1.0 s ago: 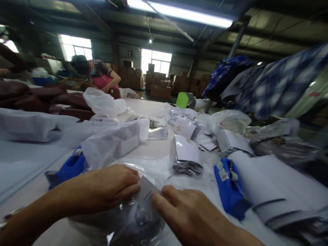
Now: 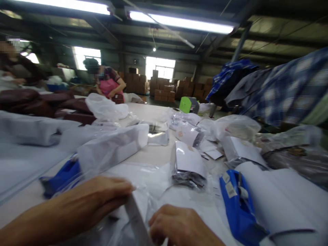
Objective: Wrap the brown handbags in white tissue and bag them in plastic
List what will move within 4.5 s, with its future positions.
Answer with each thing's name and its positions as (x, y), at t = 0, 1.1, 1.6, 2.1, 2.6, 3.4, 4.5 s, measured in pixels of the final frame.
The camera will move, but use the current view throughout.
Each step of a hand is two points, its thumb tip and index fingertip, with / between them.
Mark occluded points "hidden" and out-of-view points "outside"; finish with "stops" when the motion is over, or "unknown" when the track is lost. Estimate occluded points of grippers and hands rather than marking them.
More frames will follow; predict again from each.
tissue-wrapped handbag in clear plastic bag: (115, 222) (118, 208) (119, 213) (118, 215) (116, 214) (121, 210) (117, 210)
small white paper tag: (137, 219) (146, 185) (163, 185) (145, 188) (134, 182) (145, 182) (140, 179)
left hand: (123, 201)/(129, 199) (135, 192)/(133, 195) (137, 197)/(134, 201) (130, 215)/(132, 208) (129, 212)/(130, 206) (139, 204)/(134, 198) (134, 229)/(142, 200)
right hand: (149, 243)/outside (157, 193)/(160, 203) (178, 204)/(172, 210) (162, 200)/(152, 189) (149, 189)/(145, 193) (155, 175)/(153, 176) (149, 175)/(150, 178)

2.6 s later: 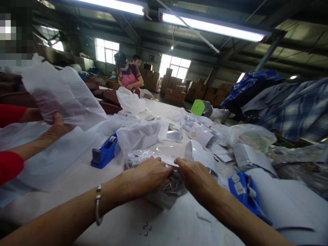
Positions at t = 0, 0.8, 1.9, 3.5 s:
small white paper tag: (169, 162) (177, 163) (173, 160) (165, 162)
left hand: (168, 180)/(166, 177) (175, 177)/(169, 172) (174, 190)/(176, 175) (170, 202)/(175, 173)
right hand: (181, 168)/(177, 171) (184, 160)/(182, 160) (179, 159)/(179, 162) (172, 170)/(169, 171)

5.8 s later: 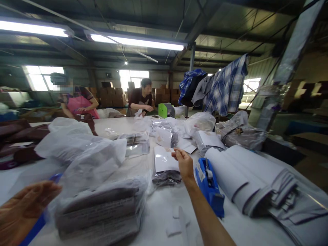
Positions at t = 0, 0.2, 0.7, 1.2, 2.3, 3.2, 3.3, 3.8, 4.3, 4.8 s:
tissue-wrapped handbag in clear plastic bag: (96, 219) (97, 219) (99, 219) (77, 235) outside (102, 203) (104, 190) (108, 206) (104, 194) (119, 178)
right hand: (174, 152)/(171, 150) (166, 174)/(168, 161) (154, 163)/(153, 149) (145, 148)/(152, 146) outside/(90, 232) (117, 159)/(129, 155) (125, 157)/(134, 150) (141, 168)/(146, 168) unknown

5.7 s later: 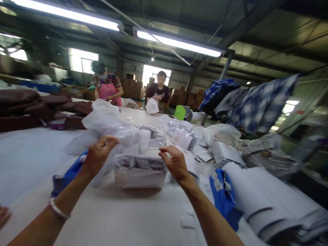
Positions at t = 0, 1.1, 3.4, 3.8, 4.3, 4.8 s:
tissue-wrapped handbag in clear plastic bag: (140, 170) (133, 209) outside (114, 230) (129, 221) (135, 217)
left hand: (118, 141)/(116, 142) (106, 166)/(102, 154) (91, 189)/(98, 192) (108, 169)/(106, 165) (121, 171)/(113, 169) (117, 158)/(113, 158)
right hand: (161, 153)/(160, 150) (170, 166)/(164, 158) unknown

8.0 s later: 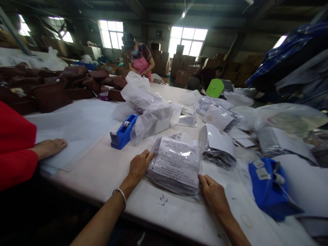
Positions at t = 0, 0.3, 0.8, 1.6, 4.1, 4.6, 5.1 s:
left hand: (151, 153)/(149, 159) (149, 155)/(148, 154) (180, 180)/(184, 171) (180, 179)/(183, 171) (179, 183)/(180, 173) (182, 182)/(183, 171) (182, 184)/(182, 172)
right hand: (199, 175)/(200, 186) (199, 174)/(200, 186) (251, 188)/(247, 184) (307, 197)/(308, 202) unknown

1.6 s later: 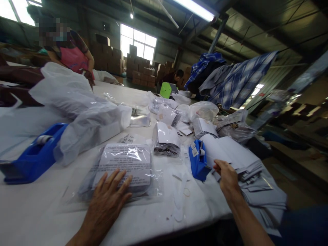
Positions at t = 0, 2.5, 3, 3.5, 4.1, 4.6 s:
tissue-wrapped handbag in clear plastic bag: (122, 172) (122, 172) (122, 172) (122, 172) (114, 180) (115, 176)

